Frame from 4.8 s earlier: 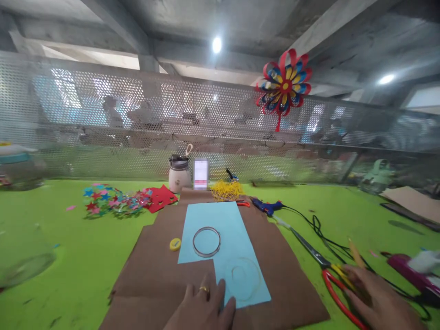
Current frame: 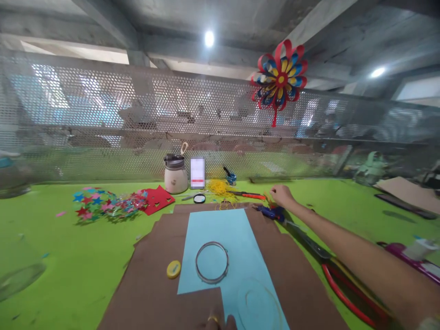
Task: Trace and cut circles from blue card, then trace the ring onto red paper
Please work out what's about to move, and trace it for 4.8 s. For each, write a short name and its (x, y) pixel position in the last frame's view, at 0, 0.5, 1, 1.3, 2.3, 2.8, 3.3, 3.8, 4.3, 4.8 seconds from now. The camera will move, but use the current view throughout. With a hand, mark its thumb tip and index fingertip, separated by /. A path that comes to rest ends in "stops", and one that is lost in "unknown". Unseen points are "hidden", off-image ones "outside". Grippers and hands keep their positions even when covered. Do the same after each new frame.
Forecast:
wooden-handled tracing tool: (273, 192) (277, 204) (283, 225) outside (301, 289) (249, 323) (253, 270) outside (252, 282) (246, 296)
stack of brown paper: (275, 270) (275, 270) (275, 270) (278, 271) (252, 232) (250, 226) (252, 224) (256, 225) (253, 219) (251, 208)
light blue card with cut corner: (225, 259) (225, 259) (225, 259) (225, 259) (220, 224) (221, 225) (221, 230) (222, 229) (222, 221) (221, 215)
yellow paper sheets: hidden hidden hidden hidden (243, 323) (243, 323) (243, 323) (243, 323) (249, 276) (243, 259)
large light blue paper sheets: hidden hidden hidden hidden (236, 301) (216, 300) hidden hidden hidden hidden
right hand: (265, 192)/(267, 188) (263, 194)/(265, 191) (280, 242)/(281, 236) outside (299, 282)/(285, 260) (265, 300)/(261, 300) (271, 260)/(267, 263) outside (268, 268)/(262, 265) (263, 242)/(259, 235)

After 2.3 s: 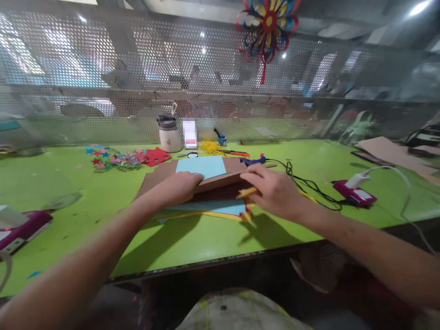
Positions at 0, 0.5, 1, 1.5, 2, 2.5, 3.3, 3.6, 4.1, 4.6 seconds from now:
wooden-handled tracing tool: (247, 192) (218, 217) (223, 192) (226, 236) (222, 198) (216, 204) (206, 216) (193, 215) (167, 230) (221, 239)
stack of brown paper: (229, 175) (228, 171) (230, 170) (233, 170) (231, 166) (229, 157) (229, 160) (227, 159) (228, 163) (236, 176)
yellow paper sheets: (206, 214) (206, 214) (206, 214) (206, 214) (213, 186) (209, 176) (216, 175) (216, 174) (216, 177) (229, 192)
large light blue paper sheets: (210, 207) (197, 206) hidden hidden hidden hidden hidden hidden hidden hidden
left hand: (195, 185)/(197, 187) (195, 185)/(198, 188) (196, 203)/(204, 192) (190, 190)/(196, 193) (192, 184)/(195, 187) (191, 179)/(193, 179) (190, 181)/(193, 179) (189, 181)/(193, 178) (189, 183)/(193, 182) (190, 193)/(193, 198)
right hand: (246, 188)/(241, 179) (229, 206)/(228, 208) (235, 185)/(234, 189) (235, 221)/(234, 220) (233, 190)/(230, 190) (230, 174)/(229, 171) (216, 208)/(215, 206) (204, 206)/(199, 205) (178, 212)/(177, 216) (218, 223)/(214, 223)

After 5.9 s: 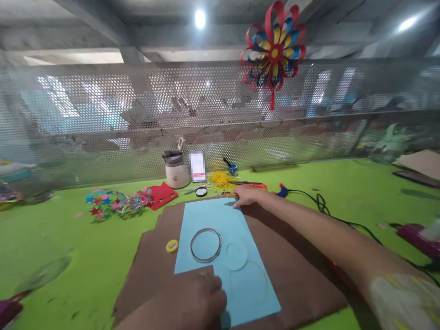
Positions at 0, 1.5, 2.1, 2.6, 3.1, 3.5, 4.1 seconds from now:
wooden-handled tracing tool: (229, 194) (238, 206) (216, 190) (216, 198) (218, 201) (230, 222) (223, 190)
stack of brown paper: (268, 257) (263, 237) (262, 236) (258, 233) stops
left hand: (218, 321)/(217, 319) (212, 237)/(209, 229) (214, 235)/(210, 228) (214, 236)/(211, 228) (217, 233)/(212, 228) (210, 231)/(211, 229) (210, 236)/(212, 239)
right hand: (233, 206)/(236, 200) (247, 202)/(239, 203) (218, 197)/(221, 196) (217, 203)/(218, 199) (219, 203)/(221, 205) (231, 217)/(228, 221) (222, 198)/(224, 196)

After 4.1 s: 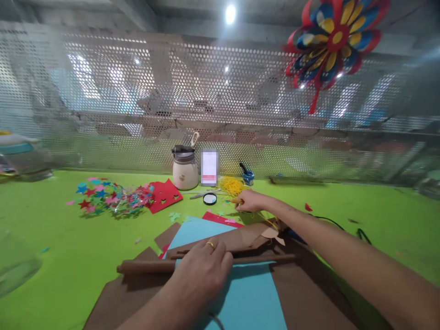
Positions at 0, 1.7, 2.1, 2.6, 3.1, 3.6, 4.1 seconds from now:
wooden-handled tracing tool: (236, 201) (259, 276) (253, 259) (246, 196) (310, 216) (290, 265) (327, 272)
stack of brown paper: (289, 284) (267, 304) (267, 280) (290, 279) (280, 275) (279, 286) (281, 291)
light blue card with cut corner: (244, 300) (270, 323) (258, 314) (225, 299) (220, 269) (226, 274) (223, 281)
left hand: (219, 265)/(221, 270) (233, 305)/(231, 308) (230, 290)/(227, 296) (219, 241)/(215, 236) (211, 217)/(209, 209) (212, 232)/(215, 218) outside
right hand: (234, 210)/(237, 208) (256, 263)/(251, 274) (251, 258)/(243, 269) (242, 204)/(244, 208) (299, 217)/(301, 229) (290, 259)/(286, 258) (325, 277)/(318, 262)

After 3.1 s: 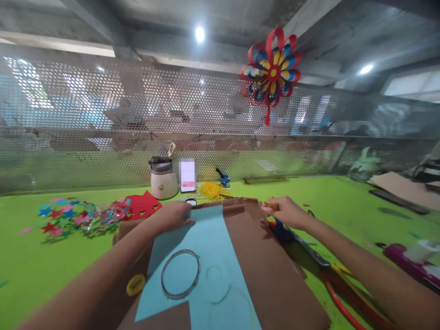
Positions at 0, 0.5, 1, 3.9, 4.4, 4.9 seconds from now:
wooden-handled tracing tool: (271, 206) (259, 249) (286, 248) hidden (278, 186) (292, 225)
stack of brown paper: (254, 261) (254, 270) (254, 272) (245, 238) (234, 232) (227, 236)
light blue card with cut corner: (203, 266) (207, 267) (202, 270) (196, 241) (196, 236) (195, 230)
left hand: (192, 221)/(189, 215) (193, 233)/(195, 221) outside outside/(194, 285) (187, 296)/(187, 296) (193, 265)/(191, 265)
right hand: (263, 208)/(266, 218) (259, 243)/(257, 244) (284, 251)/(280, 242) unknown

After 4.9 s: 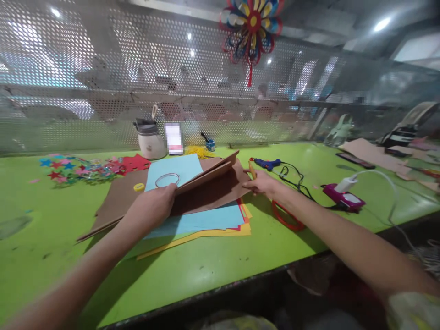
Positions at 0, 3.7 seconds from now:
wooden-handled tracing tool: (252, 171) (259, 213)
left hand: (171, 193)/(171, 196) (170, 205)/(174, 209)

